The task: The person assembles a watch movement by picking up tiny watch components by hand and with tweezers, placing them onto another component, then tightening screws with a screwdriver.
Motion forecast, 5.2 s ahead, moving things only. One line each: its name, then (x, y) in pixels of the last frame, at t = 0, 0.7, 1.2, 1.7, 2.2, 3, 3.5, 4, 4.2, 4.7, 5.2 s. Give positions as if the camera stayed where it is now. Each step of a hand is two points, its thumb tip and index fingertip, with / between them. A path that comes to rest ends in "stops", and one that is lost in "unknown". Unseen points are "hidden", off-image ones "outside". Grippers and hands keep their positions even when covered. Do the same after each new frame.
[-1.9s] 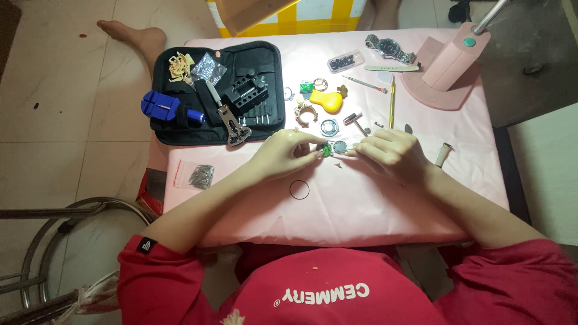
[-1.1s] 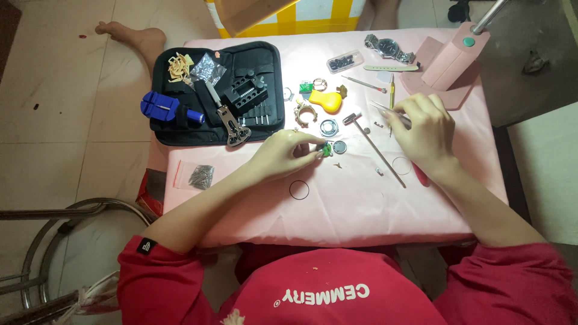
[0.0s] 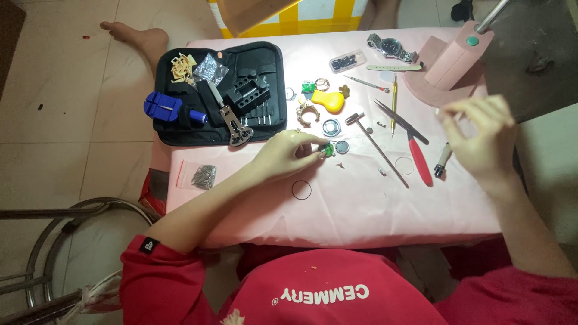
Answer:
small silver screwdriver with red band: (368, 83) (368, 83) (354, 81) (357, 81) (350, 86) (337, 115) (341, 116) (334, 132) stops
right hand: (442, 106)/(445, 111) (399, 94)/(389, 99) (359, 83)/(368, 81) (366, 61)/(369, 66) (358, 84)/(353, 85) (335, 110)/(339, 110) (335, 113)/(333, 119) (326, 133)/(328, 139) (326, 134)/(327, 139) (326, 135)/(327, 139) (322, 139)/(332, 145)

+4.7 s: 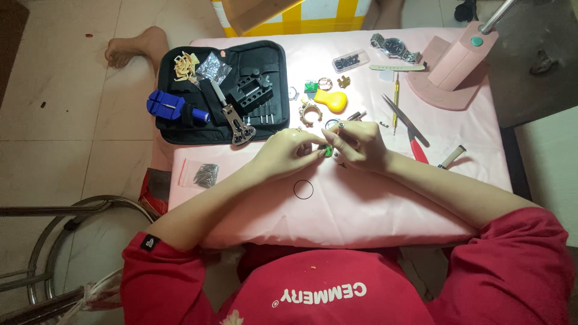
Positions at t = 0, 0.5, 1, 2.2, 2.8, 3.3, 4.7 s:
right hand: (329, 135)/(330, 139) (325, 139)/(334, 145) (323, 141)/(339, 145) (318, 144)/(323, 140) (319, 143)/(344, 147) (320, 147)/(323, 143) (324, 140)/(341, 148)

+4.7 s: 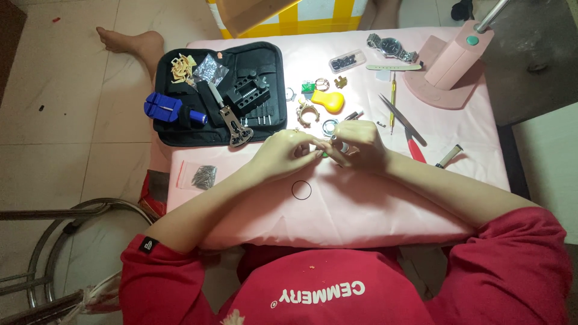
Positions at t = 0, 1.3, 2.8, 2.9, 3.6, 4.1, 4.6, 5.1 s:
right hand: (321, 141)/(339, 148) (329, 150)/(334, 147) (329, 144)/(339, 146) (328, 145)/(340, 146) (326, 146)/(338, 148) (329, 148)/(333, 148) (328, 145)/(338, 147) (329, 155)/(330, 150)

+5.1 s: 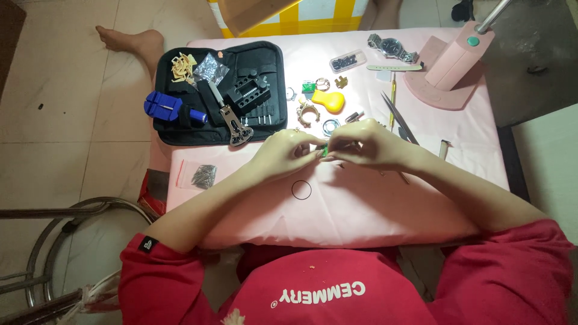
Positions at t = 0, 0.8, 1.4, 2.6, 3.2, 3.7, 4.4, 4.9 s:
small silver screwdriver with red band: (331, 140) (342, 130) (338, 138) stops
right hand: (330, 155)/(330, 150) (336, 137)/(332, 135) (336, 144)/(331, 145) (332, 147)/(335, 149) (327, 146)/(338, 146) (329, 144)/(338, 147) (330, 147)/(331, 144) (329, 147)/(334, 148)

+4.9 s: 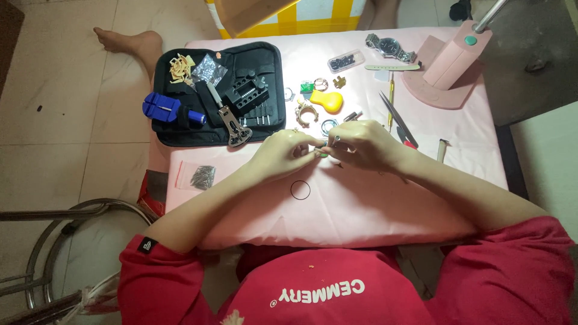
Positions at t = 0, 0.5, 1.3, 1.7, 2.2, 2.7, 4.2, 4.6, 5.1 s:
metal tweezers: (399, 120) (399, 120) (399, 120) (400, 129) (384, 112) (366, 108) (353, 139) stops
small silver screwdriver with red band: (333, 142) (337, 137) (335, 192) stops
right hand: (327, 147)/(333, 148) (327, 143)/(338, 142) (343, 169)/(342, 159) (382, 115)/(389, 108) (385, 109)/(371, 79) (368, 115)/(352, 81) (359, 137)/(363, 135) stops

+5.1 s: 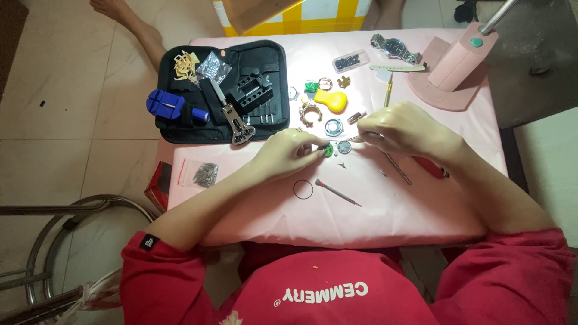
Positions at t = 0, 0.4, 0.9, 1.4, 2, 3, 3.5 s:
metal tweezers: (356, 137) (344, 141) stops
right hand: (366, 136)/(369, 133) (357, 139)/(359, 141) stops

